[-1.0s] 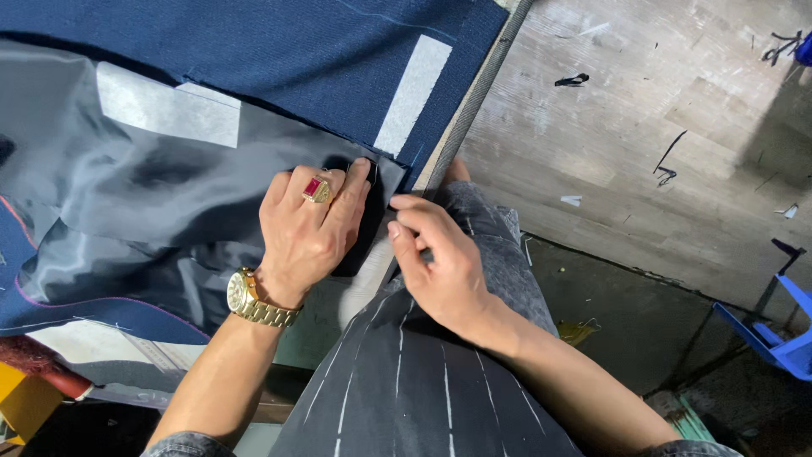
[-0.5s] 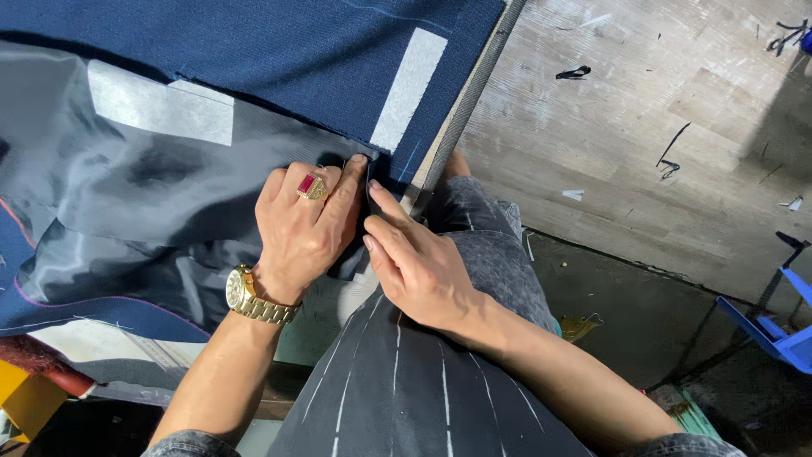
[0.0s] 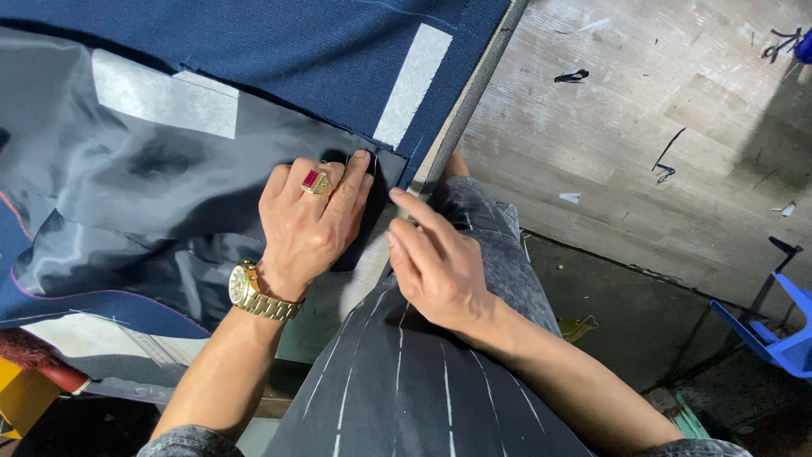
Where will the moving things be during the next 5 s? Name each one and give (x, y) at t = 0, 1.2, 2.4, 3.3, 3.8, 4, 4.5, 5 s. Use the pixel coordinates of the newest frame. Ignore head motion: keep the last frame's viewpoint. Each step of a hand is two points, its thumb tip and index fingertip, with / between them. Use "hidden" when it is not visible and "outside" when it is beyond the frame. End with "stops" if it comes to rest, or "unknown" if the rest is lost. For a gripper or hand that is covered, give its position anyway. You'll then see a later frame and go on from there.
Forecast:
left hand: (362, 175)/(366, 154) (360, 190)/(354, 167) (341, 167)/(349, 162) (349, 152)/(354, 151) (348, 153)/(353, 152) (344, 161)/(349, 160) (347, 156)/(354, 156) (352, 150)/(359, 150)
right hand: (398, 237)/(387, 227) (381, 228)/(378, 209) (381, 230)/(380, 212) (382, 228)/(381, 213) (381, 229)/(380, 211) (381, 231)/(380, 216) (385, 224)/(386, 209) (385, 224)/(386, 209)

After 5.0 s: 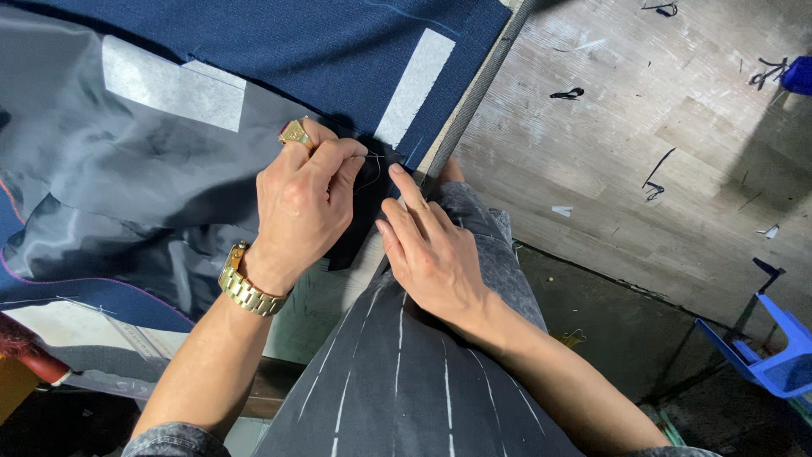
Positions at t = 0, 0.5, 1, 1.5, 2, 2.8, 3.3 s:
left hand: (354, 144)/(362, 144) (353, 145)/(361, 142) (361, 169)/(369, 152) (346, 172)/(345, 162) (321, 184)/(334, 181) (316, 191)/(328, 192) (328, 186)/(331, 188)
right hand: (384, 218)/(386, 204) (384, 219)/(385, 204) (396, 155)/(398, 146) (393, 165)/(383, 158) (373, 170)/(361, 160) (360, 186)/(350, 171) (353, 204)/(335, 177)

